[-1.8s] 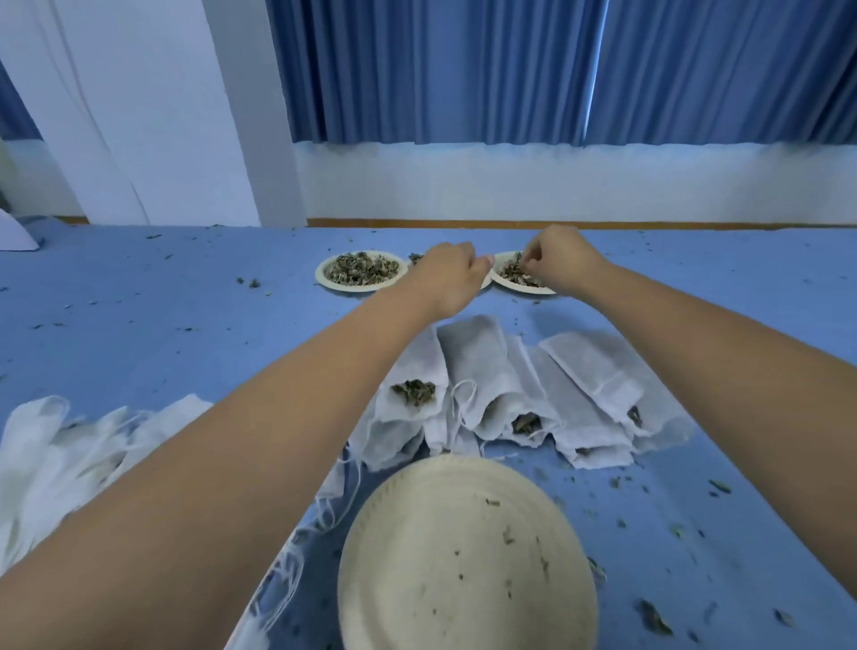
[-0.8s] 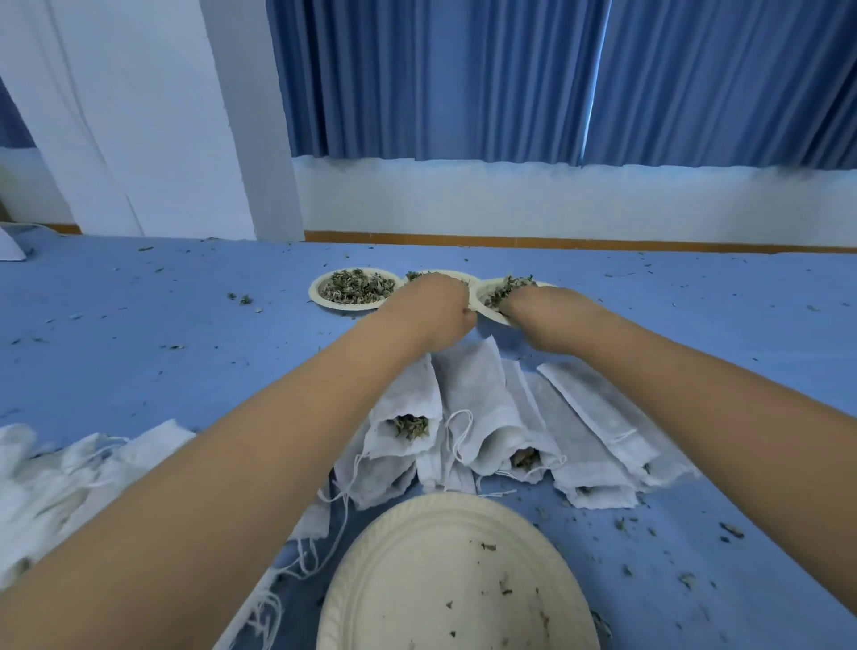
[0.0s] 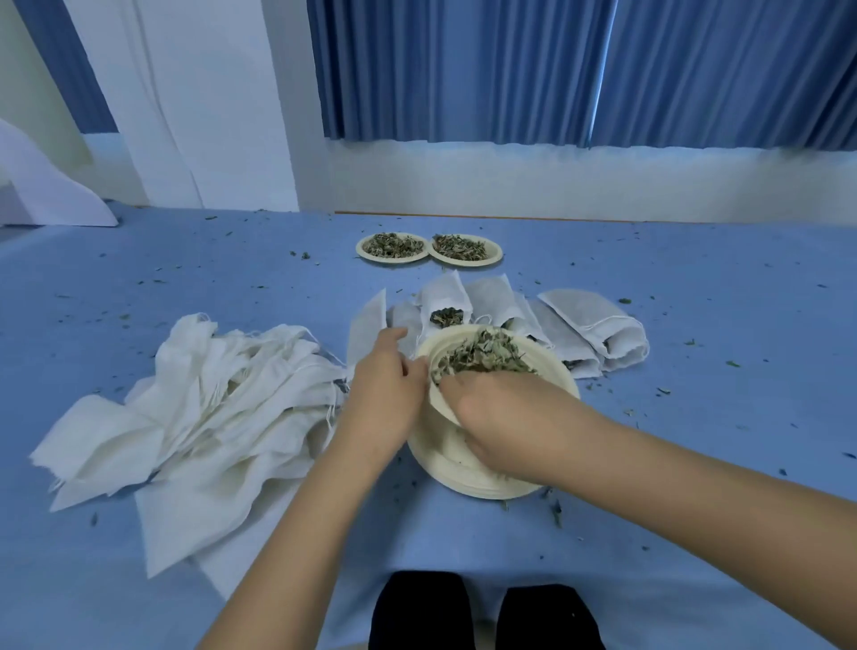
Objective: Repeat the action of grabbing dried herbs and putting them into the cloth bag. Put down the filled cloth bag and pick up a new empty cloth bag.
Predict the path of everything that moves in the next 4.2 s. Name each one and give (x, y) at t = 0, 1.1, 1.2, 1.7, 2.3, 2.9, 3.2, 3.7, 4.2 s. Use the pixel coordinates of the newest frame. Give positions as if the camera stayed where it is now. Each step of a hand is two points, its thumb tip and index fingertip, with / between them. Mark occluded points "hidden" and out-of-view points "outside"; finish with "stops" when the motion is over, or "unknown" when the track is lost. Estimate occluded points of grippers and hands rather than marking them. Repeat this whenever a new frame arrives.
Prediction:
paper plate of dried herbs: (495, 378) (483, 425) stops
white drawstring cloth bag: hidden hidden hidden hidden (331, 335) (466, 308) (468, 331) (466, 343) (462, 341)
left hand: (419, 350)/(407, 319) (315, 369)/(326, 369) (309, 368)/(325, 369) (313, 369)/(327, 374) (332, 313)/(330, 320) (437, 325)/(444, 314) (474, 280)/(477, 280) (476, 305)/(480, 298) (479, 309)/(486, 304)
right hand: (476, 414)/(457, 405) (421, 459)/(455, 458) (422, 457)/(454, 458) (422, 458)/(459, 457) (427, 464)/(459, 459) (497, 297)/(489, 299) (464, 340)/(452, 303) (466, 342)/(446, 301) (465, 344)/(451, 320)

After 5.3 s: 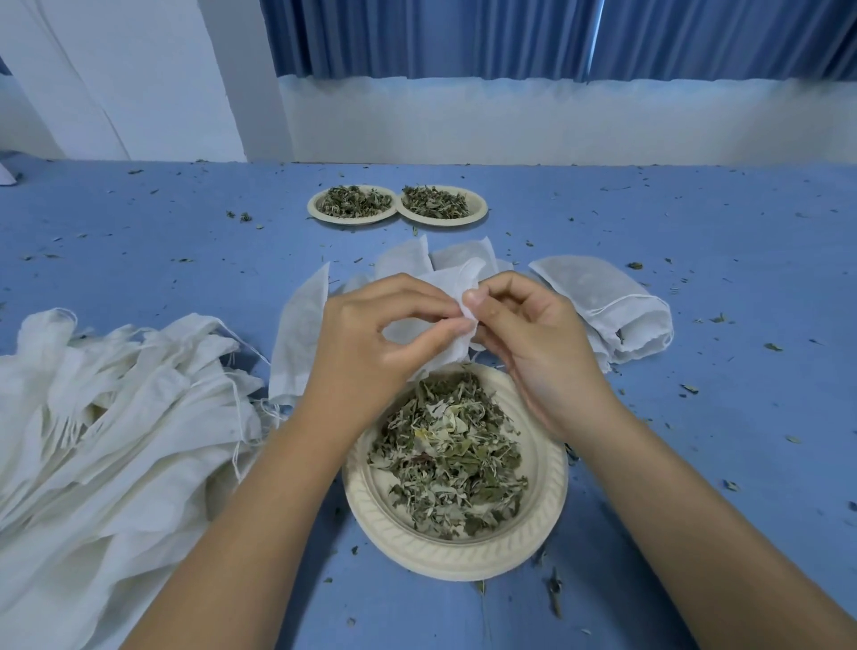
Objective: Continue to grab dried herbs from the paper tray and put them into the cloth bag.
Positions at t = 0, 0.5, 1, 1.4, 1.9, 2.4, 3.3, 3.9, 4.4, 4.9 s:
white drawstring cloth bag: (439, 319) (389, 296) (388, 270) (386, 274) (408, 314) (417, 339) (423, 341) (431, 345) (415, 322) (432, 334)
clump of dried herbs: hidden hidden (471, 404) (476, 364) (467, 337) (466, 352) (456, 327) hidden hidden hidden
clump of dried herbs: hidden hidden hidden hidden hidden hidden hidden hidden (465, 415) (479, 364)
left hand: (475, 316)/(462, 310) (377, 265)/(371, 257) (415, 309)/(411, 311) (433, 316)/(426, 312) (445, 318)/(443, 325) (456, 333)/(454, 335) (432, 312)/(429, 320) (450, 322)/(446, 327) (388, 281)/(387, 290) (426, 308)/(424, 316)
right hand: (464, 299)/(471, 309) (455, 342)/(460, 341) (455, 422)/(444, 392) (463, 368)/(461, 354) (469, 336)/(458, 325) (489, 354)/(464, 347) (478, 313)/(473, 304) (432, 379)/(462, 415) (439, 431)/(420, 408) (482, 355)/(489, 328)

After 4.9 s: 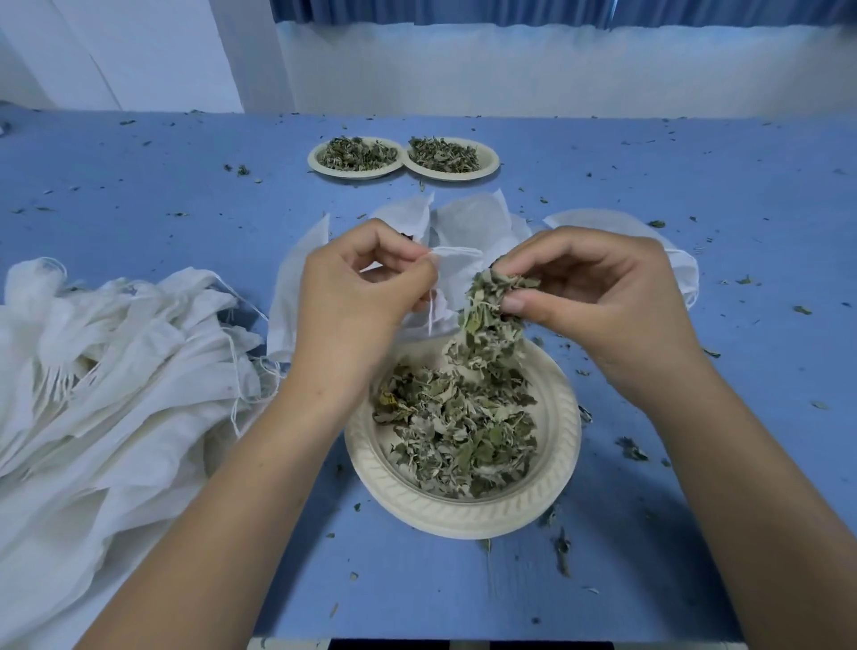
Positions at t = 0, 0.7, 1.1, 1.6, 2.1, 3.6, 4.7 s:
clump of dried herbs: (490, 315) (477, 297) (471, 305) (460, 298) hidden hidden hidden
clump of dried herbs: hidden hidden hidden hidden hidden (519, 305) (479, 309)
left hand: (433, 258)/(431, 266) (441, 267)/(440, 274) (464, 277)/(457, 283) (457, 266)/(446, 274) (450, 264)/(444, 272) (441, 267)/(437, 273) (450, 267)/(443, 273)
right hand: (494, 305)/(502, 274) (461, 329)/(465, 265) (472, 306)/(458, 302) (463, 314)/(457, 317) (500, 279)/(458, 329) (494, 289)/(494, 269) (497, 279)/(487, 282)

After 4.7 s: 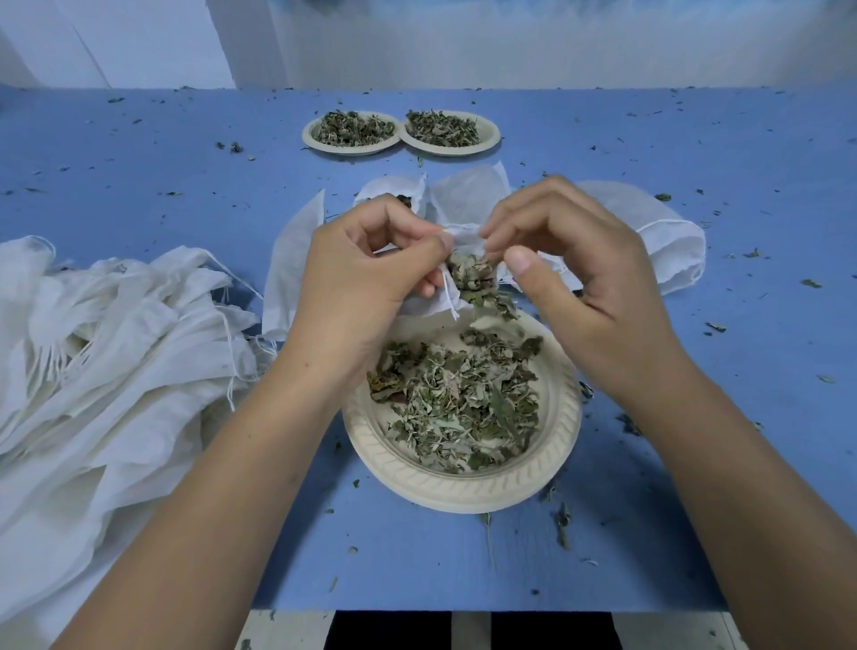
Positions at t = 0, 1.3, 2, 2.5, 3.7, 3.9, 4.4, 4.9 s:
white drawstring cloth bag: (442, 271) (448, 268) (440, 254) (436, 253) (440, 270) (440, 272) (445, 276) (447, 277)
clump of dried herbs: hidden hidden (470, 365) (463, 349) (475, 290) (474, 275) (481, 280) (483, 288)
left hand: (448, 238)/(440, 245) (458, 234)/(448, 243) (420, 223)/(422, 228) (415, 222)/(416, 226) (448, 231)/(440, 239) (451, 234)/(444, 240) (455, 240)/(448, 246) (456, 238)/(450, 246)
right hand: (497, 250)/(487, 253) (517, 244)/(477, 285) (454, 385)/(430, 355) (474, 332)/(452, 316) (518, 244)/(495, 238) (461, 297)/(458, 265) (467, 289)/(490, 277) (477, 253)/(484, 268)

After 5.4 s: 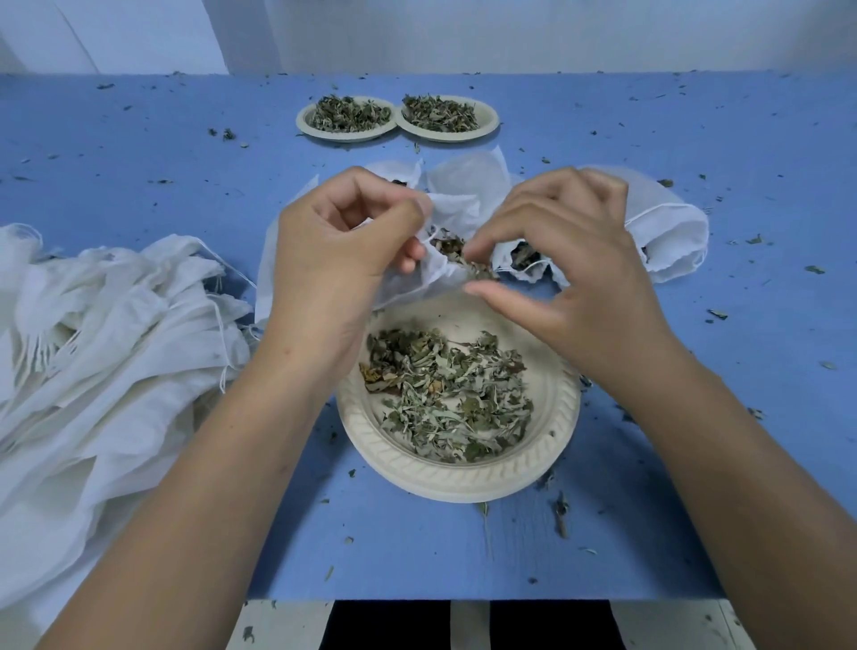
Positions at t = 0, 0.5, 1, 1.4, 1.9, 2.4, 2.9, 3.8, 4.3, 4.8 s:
white drawstring cloth bag: (431, 249) (444, 259) (441, 252) (439, 246) (428, 236) (430, 240) (446, 265) (443, 261) (443, 252) (444, 247)
clump of dried herbs: (458, 252) (469, 269) (455, 260) hidden hidden hidden hidden hidden hidden hidden
clump of dried herbs: hidden hidden hidden hidden (473, 368) (480, 297) (480, 274) (462, 261) (463, 251) (462, 249)
left hand: (424, 204)/(422, 212) (447, 222)/(447, 228) (436, 221)/(438, 222) (425, 209)/(425, 213) (400, 190)/(397, 202) (406, 199)/(402, 206) (465, 231)/(464, 236) (441, 218)/(437, 225) (438, 209)/(438, 221) (437, 206)/(433, 218)
right hand: (455, 283)/(470, 249) (458, 263)/(454, 262) (525, 228)/(496, 266) (519, 220)/(490, 283) (463, 426)/(422, 368) (486, 306)/(477, 281) (480, 267)/(468, 257) (507, 236)/(478, 240) (545, 217)/(491, 257) (526, 218)/(480, 246)

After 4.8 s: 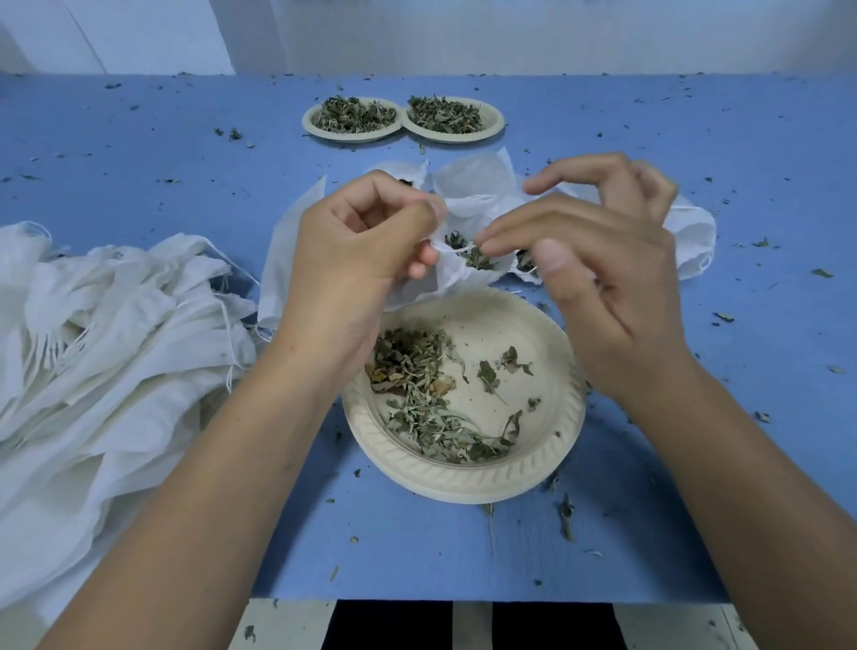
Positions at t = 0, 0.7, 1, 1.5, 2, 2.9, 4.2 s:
white drawstring cloth bag: (453, 248) (448, 257) (445, 239) (446, 231) (448, 243) (460, 256) (444, 243)
clump of dried herbs: (470, 251) (461, 245) (457, 243) (454, 233) hidden hidden hidden
clump of dried herbs: (439, 426) (439, 426) (429, 410) (449, 383) (500, 229) (477, 265) hidden
left hand: (446, 208)/(442, 220) (440, 217)/(444, 220) (424, 202)/(423, 214) (414, 187)/(414, 200) (429, 200)/(427, 214) (443, 210)/(444, 221) (420, 199)/(421, 215)
right hand: (536, 220)/(488, 248) (460, 281)/(436, 267) (424, 421)/(434, 431) (430, 401)/(412, 385) (502, 245)/(523, 213) (465, 298)/(456, 249) (455, 351)/(463, 430)

